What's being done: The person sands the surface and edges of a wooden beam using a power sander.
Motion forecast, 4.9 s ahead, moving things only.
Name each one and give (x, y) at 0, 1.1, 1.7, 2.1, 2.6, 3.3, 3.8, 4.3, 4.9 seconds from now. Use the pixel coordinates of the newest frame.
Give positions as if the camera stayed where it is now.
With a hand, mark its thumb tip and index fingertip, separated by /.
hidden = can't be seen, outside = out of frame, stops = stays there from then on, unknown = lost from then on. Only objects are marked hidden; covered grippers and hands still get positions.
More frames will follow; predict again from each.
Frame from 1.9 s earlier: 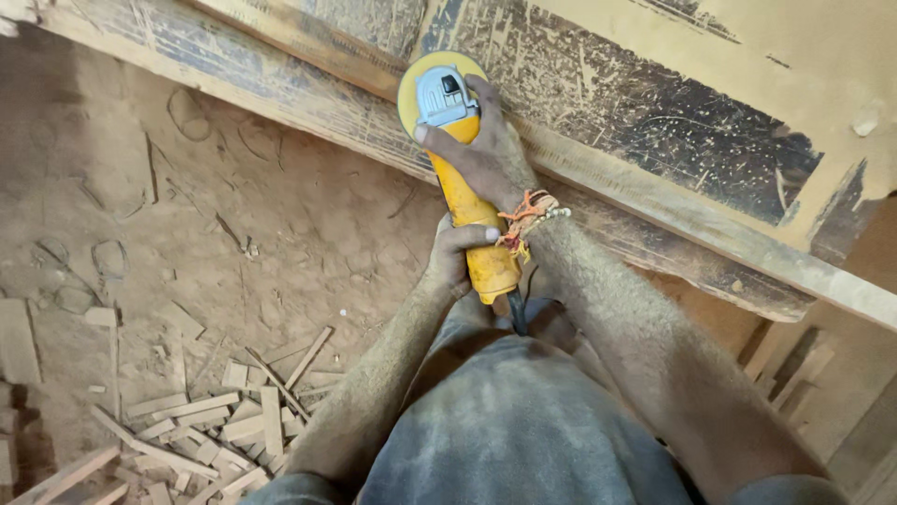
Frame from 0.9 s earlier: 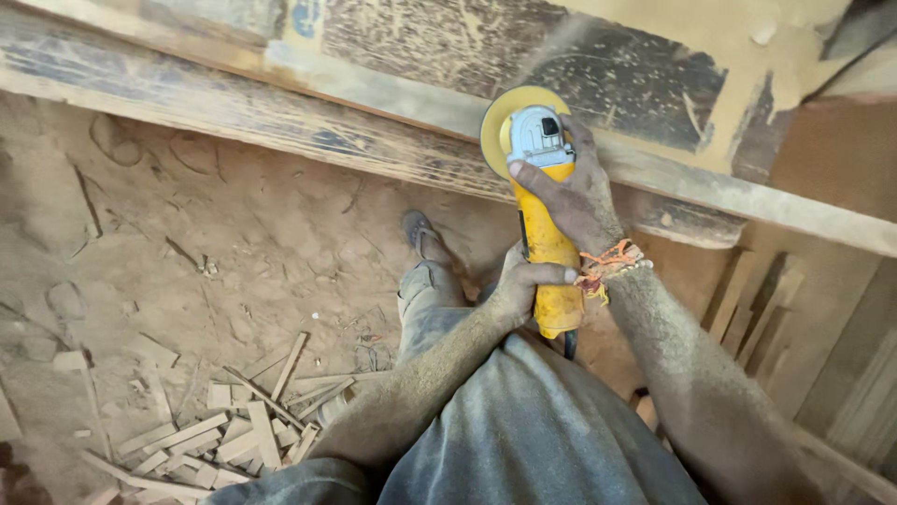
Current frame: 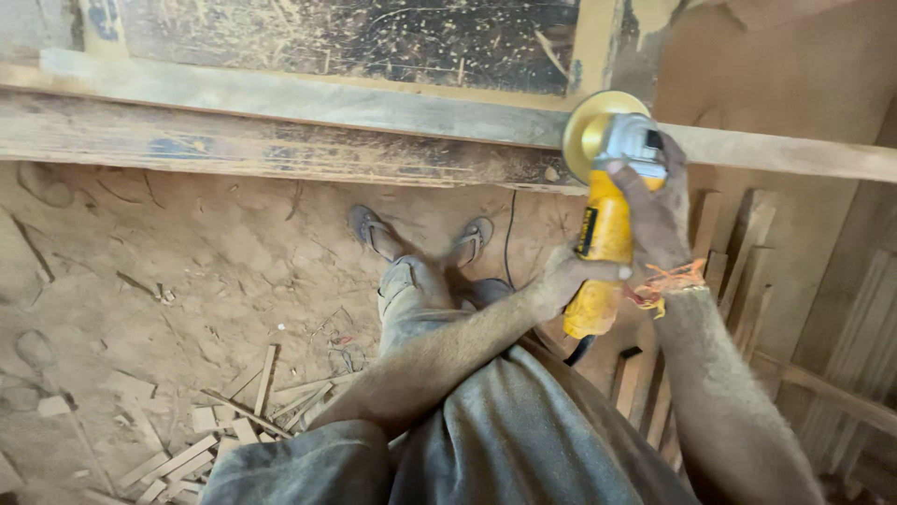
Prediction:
yellow power sander: (607, 210) (375, 182) (186, 179) (206, 191) (17, 177) outside outside (185, 219) (330, 233)
left hand: (623, 274)/(622, 255) (401, 229)/(421, 218) (236, 237)/(263, 225) (249, 237)/(274, 223) (76, 226)/(108, 203) outside (54, 236)/(97, 209) (236, 272)/(269, 257) (347, 285)/(363, 276)
right hand: (611, 166)/(656, 133) (337, 128)/(350, 72) (125, 132)/(126, 73) (150, 144)/(154, 88) outside outside outside (92, 189)/(166, 122) (294, 198)/(356, 158)

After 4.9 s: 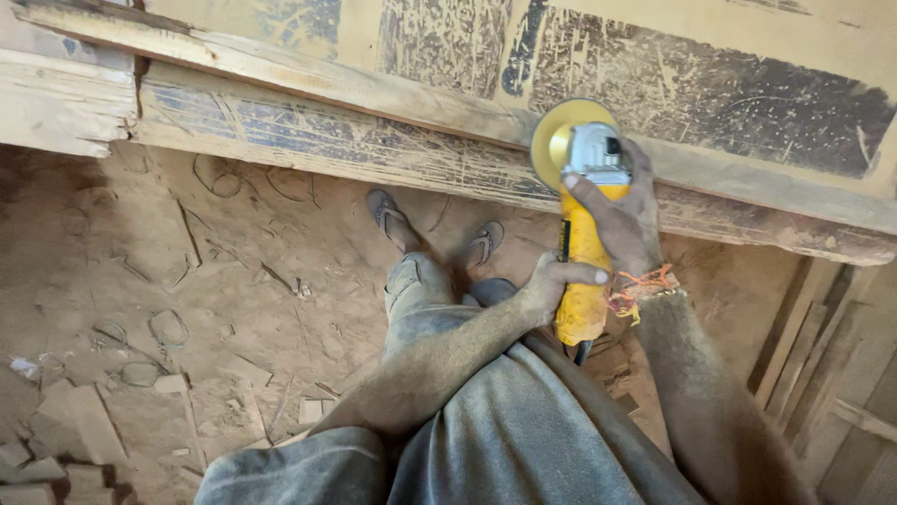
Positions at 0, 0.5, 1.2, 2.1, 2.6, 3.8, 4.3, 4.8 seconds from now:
yellow power sander: (586, 220) (510, 193) (304, 165) (176, 164) (196, 162) (595, 246) (718, 287) (671, 352)
long wooden beam: (666, 163) (666, 163) (666, 163) (666, 163) (666, 163) (666, 163) (666, 163) (631, 179)
left hand: (599, 274)/(606, 266) (533, 248)/(542, 237) (348, 217)/(363, 200) (233, 210)/(256, 185) (248, 209)/(271, 186) (600, 301)/(609, 293) (690, 351)/(685, 336) (465, 222)/(472, 151)
right hand: (572, 182)/(623, 142) (489, 147)/(517, 97) (258, 120)/(263, 57) (104, 126)/(88, 54) (130, 124)/(120, 53) (592, 201)/(631, 163) (734, 284)/(779, 273) (644, 353)/(655, 345)

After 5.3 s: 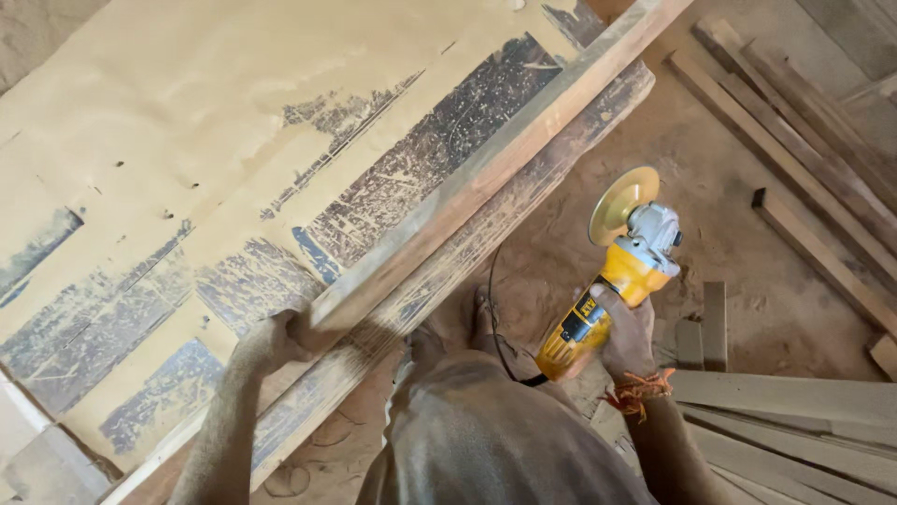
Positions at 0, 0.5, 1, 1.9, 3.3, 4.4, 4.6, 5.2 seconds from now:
yellow power sander: (614, 278) (580, 264) (531, 230) (343, 331) (198, 472) (280, 382) (295, 367) (348, 281)
long wooden beam: (455, 203) (432, 193) (441, 178) (443, 113) stops
left hand: (308, 362)/(298, 323) (326, 330)/(284, 293) (362, 317)/(297, 283) (394, 361)/(390, 331) (240, 455)/(234, 438) (328, 382)/(325, 360) (343, 368)/(339, 345) (399, 291)/(394, 272)
right hand: (597, 289)/(605, 273) (560, 277)/(570, 260) (516, 253)/(528, 213) (316, 333)/(319, 287) (150, 499)/(116, 481) (230, 389)/(201, 365) (245, 370)/(217, 344) (292, 274)/(279, 236)

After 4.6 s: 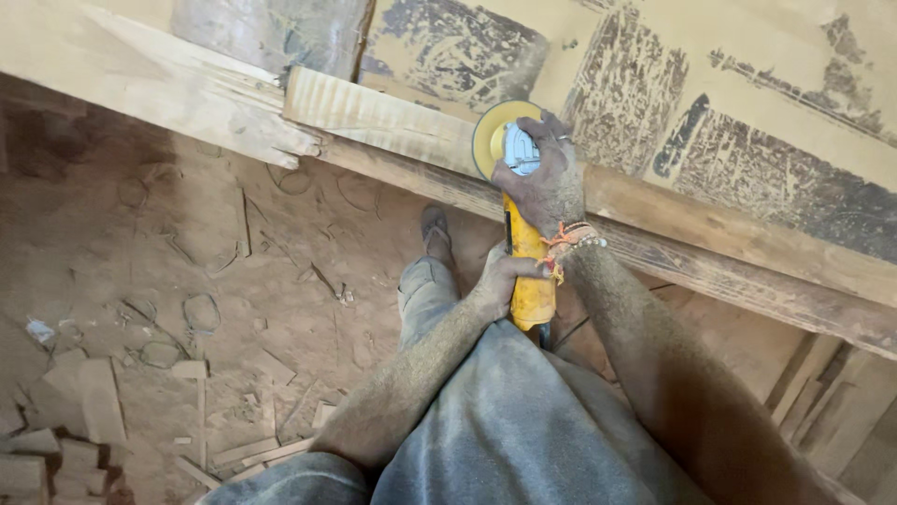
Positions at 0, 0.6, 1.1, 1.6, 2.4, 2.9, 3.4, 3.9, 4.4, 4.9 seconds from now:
yellow power sander: (520, 216) (624, 229) (620, 242) (528, 226) (435, 200) (388, 194) (373, 189) (395, 201) (475, 225) (544, 263)
left hand: (544, 268)/(549, 248) (635, 283)/(641, 267) (635, 293)/(639, 273) (556, 275)/(554, 257) (473, 240)/(478, 224) (431, 231)/(437, 211) (419, 221)/(425, 204) (438, 238)/(444, 219) (509, 269)/(514, 251) (571, 309)/(576, 292)
right hand: (500, 165)/(521, 123) (624, 172)/(656, 141) (618, 185)/(635, 152) (503, 179)/(512, 141) (392, 159)/(396, 119) (335, 157)/(332, 115) (314, 151)/(313, 108) (346, 166)/(345, 123) (441, 181)/(444, 141) (523, 217)/(533, 179)

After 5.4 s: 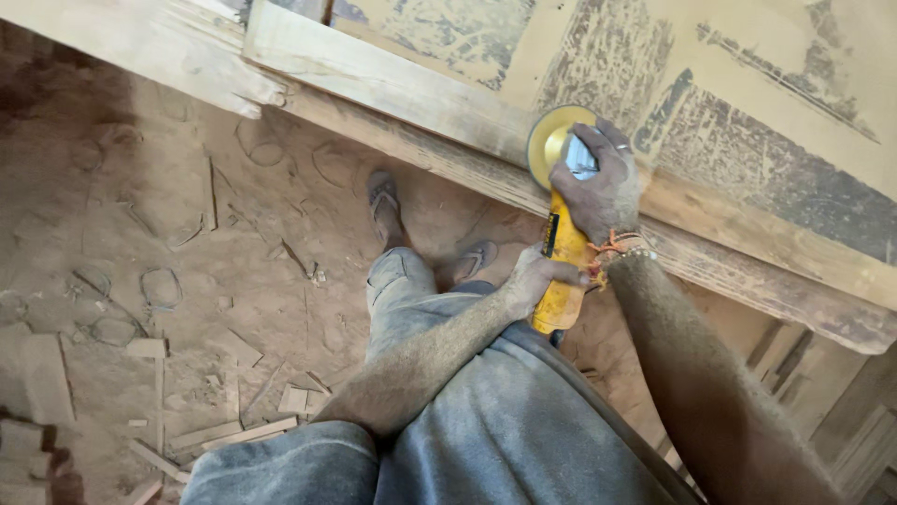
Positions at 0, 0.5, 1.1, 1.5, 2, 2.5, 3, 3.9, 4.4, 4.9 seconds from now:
yellow power sander: (565, 222) (504, 215) (313, 177) (409, 205) (513, 234) (607, 245) (484, 207) (485, 212) (568, 244) (596, 265)
left hand: (582, 278)/(589, 260) (525, 276)/(529, 263) (352, 224)/(366, 196) (443, 260)/(454, 238) (535, 292)/(543, 277) (617, 306)/(619, 299) (511, 263)/(517, 244) (512, 268)/(520, 249) (584, 300)/(590, 290) (605, 325)/(607, 314)
right hand: (561, 165)/(580, 129) (501, 192)/(536, 157) (266, 151)/(305, 83) (368, 175)/(410, 116) (490, 201)/(535, 152) (619, 207)/(652, 179) (459, 167)/(498, 118) (453, 175)/(501, 123) (554, 202)/(597, 159) (594, 226)/(634, 189)

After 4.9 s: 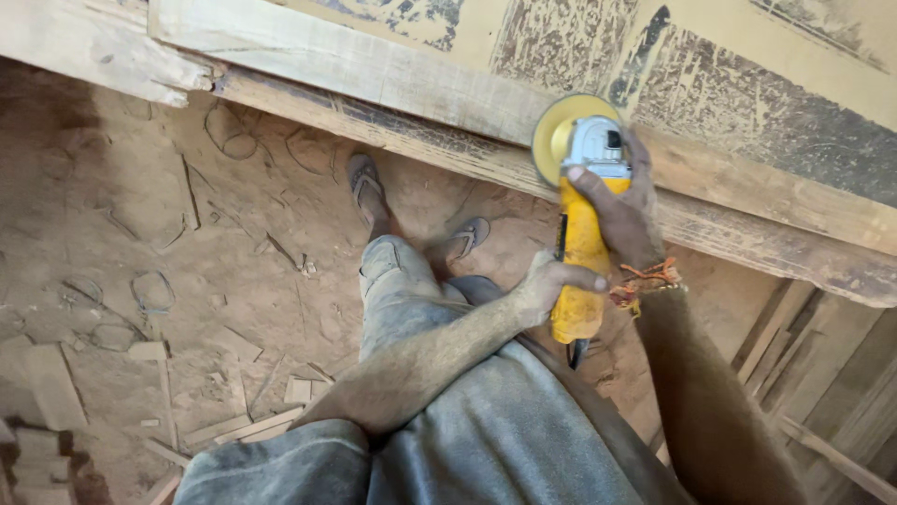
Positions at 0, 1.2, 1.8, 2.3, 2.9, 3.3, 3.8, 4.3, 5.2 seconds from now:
yellow power sander: (584, 217) (427, 200) (575, 200) (535, 171) (351, 146) (311, 157) (472, 200) (590, 251) (563, 259)
left hand: (598, 284)/(602, 271) (464, 257)/(474, 235) (589, 267)/(590, 257) (547, 231)/(555, 218) (388, 202)/(399, 179) (358, 209)/(365, 186) (483, 258)/(491, 244) (591, 301)/(597, 286) (557, 314)/(563, 299)
right hand: (576, 172)/(624, 127) (385, 164)/(435, 99) (574, 159)/(629, 123) (532, 111)/(557, 67) (302, 92)/(309, 37) (250, 103)/(250, 42) (457, 143)/(481, 100) (598, 195)/(626, 167) (557, 210)/(588, 178)

